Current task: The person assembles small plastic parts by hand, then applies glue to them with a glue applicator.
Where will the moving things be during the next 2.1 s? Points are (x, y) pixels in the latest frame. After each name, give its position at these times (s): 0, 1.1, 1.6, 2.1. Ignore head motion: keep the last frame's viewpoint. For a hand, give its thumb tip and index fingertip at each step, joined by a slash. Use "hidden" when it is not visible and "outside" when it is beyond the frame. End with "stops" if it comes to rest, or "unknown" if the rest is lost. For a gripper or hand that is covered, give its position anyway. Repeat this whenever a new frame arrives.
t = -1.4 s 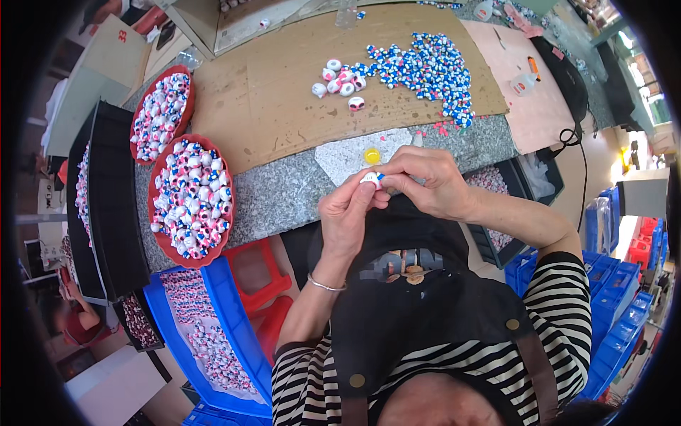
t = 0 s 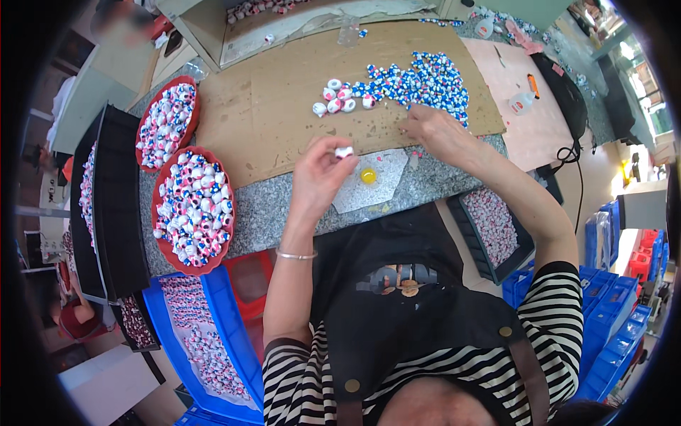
white and pink plastic toy shell: (344, 152) (329, 198) (362, 195) (328, 196)
small blue and white plastic insert: hidden hidden (374, 186) (341, 190)
left hand: (350, 156)/(351, 143) (340, 204)/(330, 185) (365, 202)/(362, 181) (325, 201)/(329, 187)
right hand: (411, 132)/(407, 125) (388, 180)/(377, 174) (379, 190)/(374, 185) (378, 178)/(374, 171)

